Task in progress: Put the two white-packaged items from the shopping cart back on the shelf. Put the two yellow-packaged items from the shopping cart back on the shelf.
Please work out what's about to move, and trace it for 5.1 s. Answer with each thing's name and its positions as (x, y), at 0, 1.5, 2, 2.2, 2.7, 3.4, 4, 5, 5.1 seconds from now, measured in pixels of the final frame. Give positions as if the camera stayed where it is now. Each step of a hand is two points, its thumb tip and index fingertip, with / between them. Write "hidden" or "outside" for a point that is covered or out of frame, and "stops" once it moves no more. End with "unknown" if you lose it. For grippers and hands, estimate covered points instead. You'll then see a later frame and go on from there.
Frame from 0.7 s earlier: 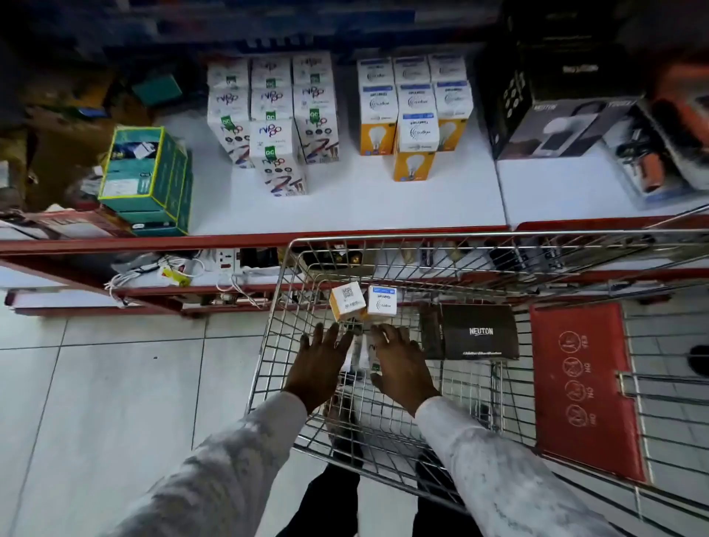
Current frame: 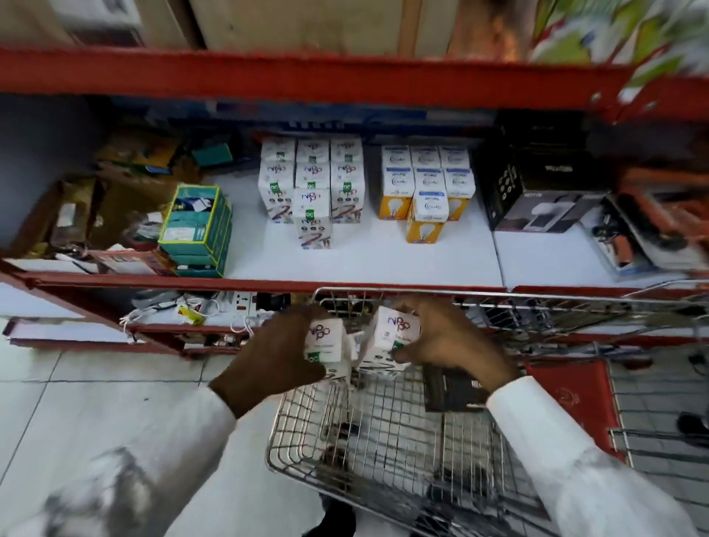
white Nigo bulb box: (327, 348) (283, 212) (273, 214) stops
white Nigo bulb box: (390, 338) (346, 213) stops
yellow bulb box with QR code: (359, 347) (359, 347) (359, 347) (359, 347) (369, 348) (397, 274) (408, 216) (399, 216) (399, 216)
yellow bulb box with blue-white top: (389, 349) (389, 349) (389, 349) (389, 349) (384, 350) (470, 275) (464, 219) stops
left hand: (322, 372)/(326, 317) (272, 221)/(275, 186) (333, 312)/(335, 266) (358, 366)/(366, 316) (347, 367)/(357, 339) (402, 294)/(400, 242) (404, 231)/(405, 202) (457, 352)/(457, 307) (462, 376)/(448, 337)
right hand: (395, 364)/(390, 314) (341, 226)/(342, 185) (384, 293)/(381, 262) (402, 356)/(399, 319) (399, 362)/(390, 334) (482, 290)/(477, 244) (465, 235)/(467, 202) (518, 354)/(525, 312) (526, 375)/(530, 342)

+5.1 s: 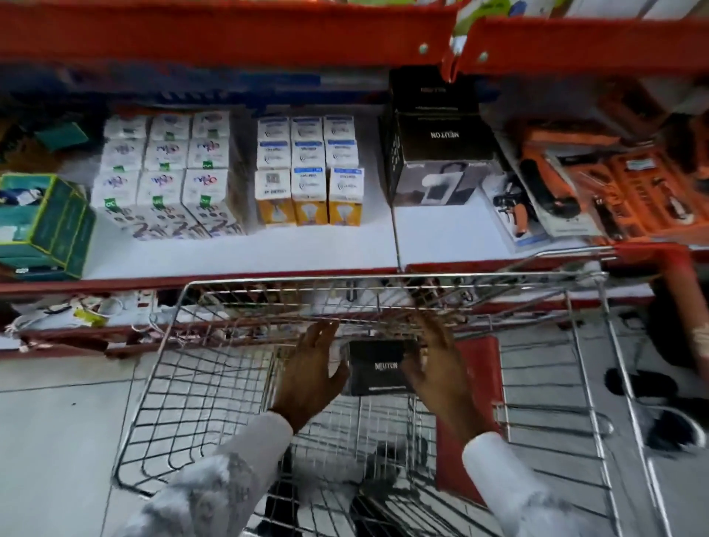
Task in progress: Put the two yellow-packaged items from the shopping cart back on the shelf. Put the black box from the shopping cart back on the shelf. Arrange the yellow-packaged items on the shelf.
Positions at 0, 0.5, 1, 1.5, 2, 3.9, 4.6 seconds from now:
black Neuton box: (380, 367) (385, 363) (396, 298) (464, 202) (453, 204) stops
left hand: (344, 365)/(334, 325) (371, 370)/(370, 373) (353, 270)/(344, 275) (432, 203)/(425, 190) (435, 210)/(414, 190) (279, 193)/(277, 202) (273, 194)/(275, 210)
right hand: (408, 358)/(417, 323) (417, 349)/(412, 358) (482, 255)/(461, 280) (535, 179)/(523, 198) (495, 201)/(498, 192) (344, 191)/(341, 199) (343, 184)/(362, 195)

